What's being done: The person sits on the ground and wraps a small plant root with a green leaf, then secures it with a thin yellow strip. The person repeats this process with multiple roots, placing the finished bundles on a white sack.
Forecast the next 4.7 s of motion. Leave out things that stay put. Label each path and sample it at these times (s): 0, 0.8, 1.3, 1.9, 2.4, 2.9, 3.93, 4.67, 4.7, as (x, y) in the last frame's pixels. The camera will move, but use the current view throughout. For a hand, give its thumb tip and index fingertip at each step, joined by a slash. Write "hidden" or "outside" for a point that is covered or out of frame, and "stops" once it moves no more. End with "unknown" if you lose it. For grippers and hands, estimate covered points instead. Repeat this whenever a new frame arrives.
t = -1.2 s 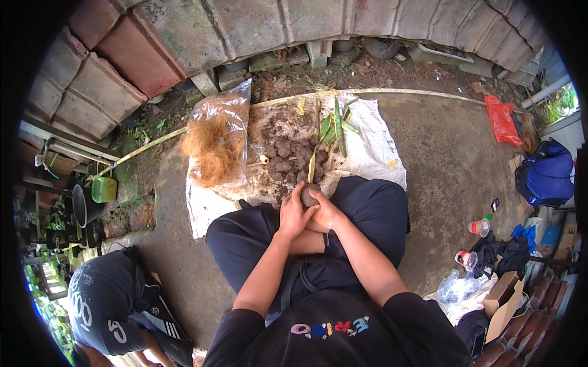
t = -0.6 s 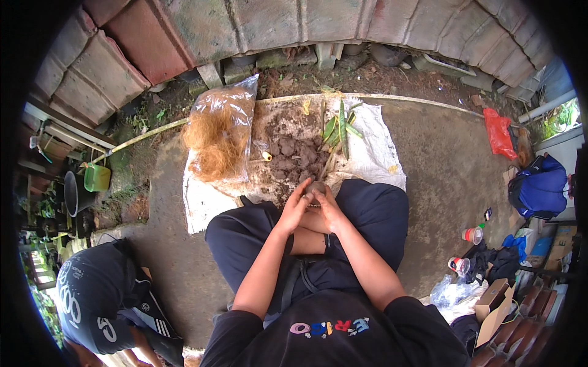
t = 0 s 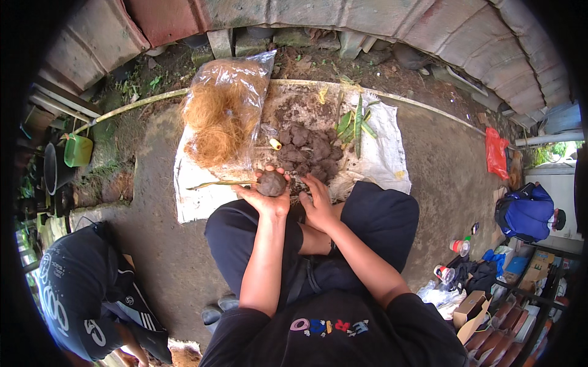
soil ball with yellow-green leaf: (271, 183) (288, 174) (319, 193) (322, 206) (317, 202) (320, 207) (314, 197) (306, 192) (305, 192)
left hand: (233, 184)/(259, 174) (252, 168)/(280, 165) (305, 170)/(317, 176) (324, 191)/(326, 200) (309, 180)/(320, 192) (320, 185)/(327, 201) (311, 174)/(321, 184) (294, 174)/(310, 178) (294, 175)/(309, 178)
right hand: (302, 196)/(304, 175) (322, 178)/(324, 173) (333, 176)/(338, 163) (329, 190)/(329, 185) (329, 181)/(325, 182) (348, 175)/(345, 174) (329, 169)/(326, 161) (341, 168)/(332, 175) (341, 169)/(332, 176)

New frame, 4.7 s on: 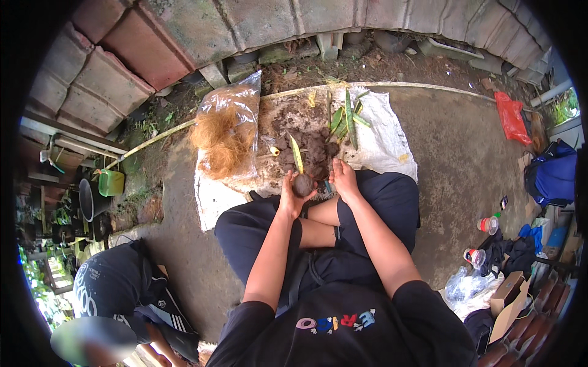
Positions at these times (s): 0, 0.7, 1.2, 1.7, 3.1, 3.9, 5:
soil ball with yellow-green leaf: (302, 185) (290, 180) (295, 177) (296, 180) (307, 185) (311, 181) (316, 188)
left hand: (288, 170)/(305, 172) (273, 173)/(295, 174) (287, 175)/(285, 170) (280, 174)/(289, 168) (284, 179)/(304, 171) (307, 182)/(306, 168) (312, 189)/(311, 176)
right hand: (333, 158)/(328, 167) (339, 159)/(333, 171) (329, 168)/(330, 172) (320, 176)/(321, 171) (312, 183)/(313, 176) (318, 177)/(315, 169) (325, 180)/(318, 181)

